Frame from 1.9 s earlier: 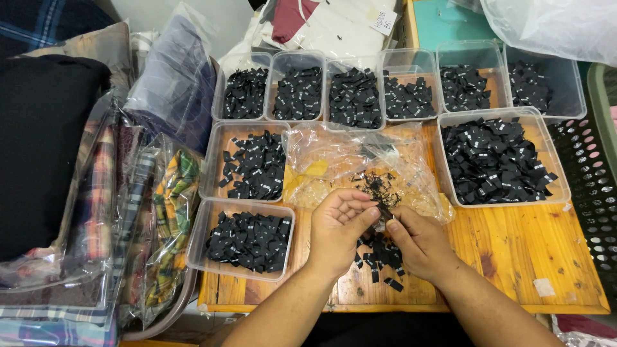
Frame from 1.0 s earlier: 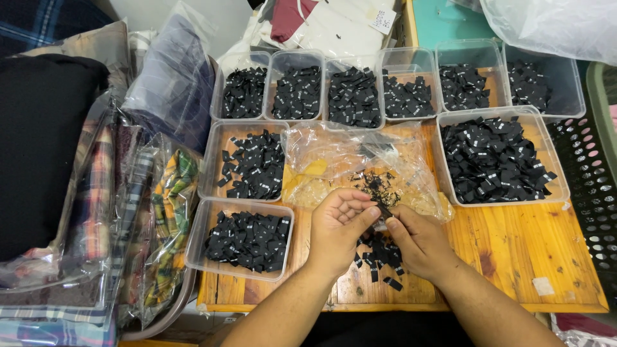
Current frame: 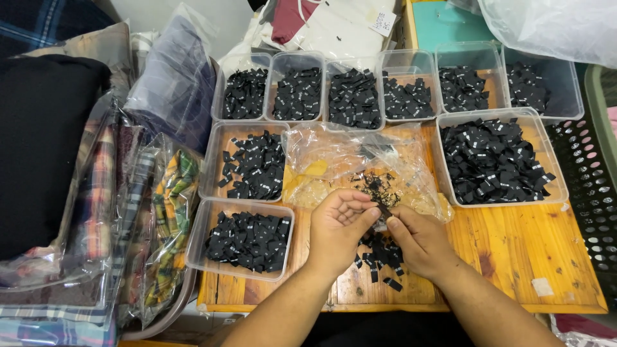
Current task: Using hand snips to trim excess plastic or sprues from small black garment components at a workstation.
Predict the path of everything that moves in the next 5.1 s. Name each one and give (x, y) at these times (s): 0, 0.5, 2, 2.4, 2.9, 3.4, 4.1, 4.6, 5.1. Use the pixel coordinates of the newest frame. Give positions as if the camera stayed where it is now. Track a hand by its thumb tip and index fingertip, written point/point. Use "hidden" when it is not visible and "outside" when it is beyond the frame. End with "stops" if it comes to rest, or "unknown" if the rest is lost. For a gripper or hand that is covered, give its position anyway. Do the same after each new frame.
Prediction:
left hand: (377, 211)/(368, 198) (377, 210)/(368, 197) (366, 207)/(367, 199) stops

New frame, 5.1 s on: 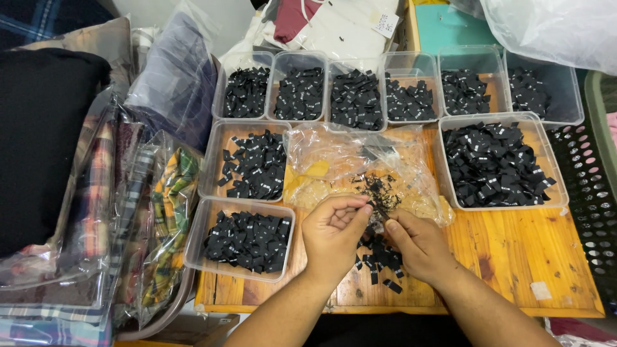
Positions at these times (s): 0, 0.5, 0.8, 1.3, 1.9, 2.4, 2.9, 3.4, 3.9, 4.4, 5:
small black garment label: (371, 202) (372, 202) (372, 202) (371, 197) (379, 214) (283, 116) (283, 104) hidden hidden hidden hidden
small black garment label: hidden hidden hidden hidden hidden hidden hidden hidden (356, 239) (356, 240) (368, 214)
left hand: (368, 206)/(362, 203) (369, 207)/(363, 204) (369, 206)/(363, 204) (367, 206)/(363, 196) (372, 220)/(373, 212) (270, 117)/(280, 115) (278, 108)/(282, 100) (355, 254)/(363, 246) (350, 250)/(359, 237) (347, 248)/(349, 239) (368, 219)/(372, 216)
right hand: (390, 219)/(382, 236) (390, 220)/(381, 234) (390, 219)/(383, 235) (400, 216)/(384, 229) (401, 218)/(390, 226) (396, 215)/(384, 223) stops

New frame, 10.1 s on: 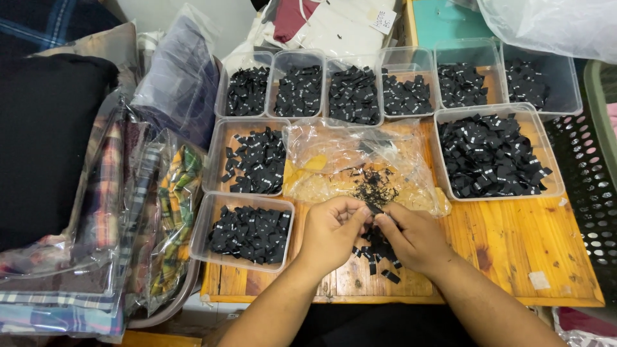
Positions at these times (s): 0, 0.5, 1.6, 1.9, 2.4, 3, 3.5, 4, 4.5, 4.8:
metal thread snips: (378, 211) (384, 205) (393, 203) (394, 210) (399, 214) stops
left hand: (365, 210)/(370, 210) (364, 204)/(368, 194) (353, 197)/(365, 192) (361, 202)/(362, 192) (365, 204)/(359, 196) (361, 202)/(353, 189) (363, 203)/(356, 190) (365, 203)/(368, 194) (368, 207)/(372, 203) (370, 211)/(375, 207)
right hand: (381, 216)/(383, 228) (391, 208)/(383, 224) (399, 208)/(387, 217) (389, 218)/(386, 212) (389, 214)/(386, 206) (385, 214)/(383, 204) stops

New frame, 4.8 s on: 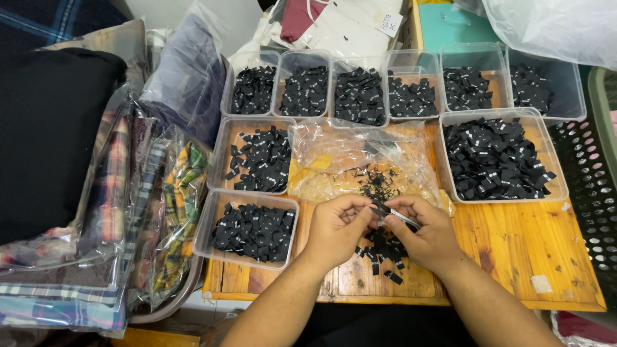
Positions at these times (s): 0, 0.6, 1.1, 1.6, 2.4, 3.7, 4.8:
left hand: (372, 209)/(376, 206) (373, 209)/(378, 207) (372, 208)/(376, 206) (371, 208)/(375, 205) (371, 208)/(376, 208) (371, 207)/(374, 208) (350, 200)/(367, 192)

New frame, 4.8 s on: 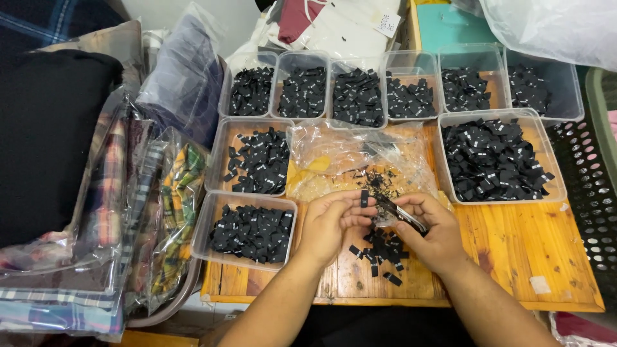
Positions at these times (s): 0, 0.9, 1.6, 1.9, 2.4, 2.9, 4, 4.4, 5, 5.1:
metal thread snips: (403, 214) (390, 229) (386, 238) (394, 232) (400, 220) (402, 219) (400, 215) (398, 219) (390, 226) (389, 226)
small black garment label: (364, 199) (333, 172) (291, 106) hidden hidden hidden hidden hidden hidden hidden
small black garment label: hidden hidden hidden hidden (362, 241) (365, 231) (368, 202) (361, 203) stops
left hand: (350, 201)/(367, 193) (322, 169)/(332, 161) (286, 107)/(288, 103) (322, 166)/(328, 157) (350, 255)/(362, 245) (361, 236)/(367, 225) (366, 210)/(368, 199) (360, 207)/(363, 199) stops
right hand: (394, 221)/(394, 199) (388, 250)/(385, 227) (375, 256)/(375, 230) (387, 242)/(392, 216) (393, 238)/(401, 210) (398, 231)/(402, 208) (400, 217)/(397, 207) (388, 225)/(389, 212) (387, 235)/(380, 224) (384, 240)/(380, 220)

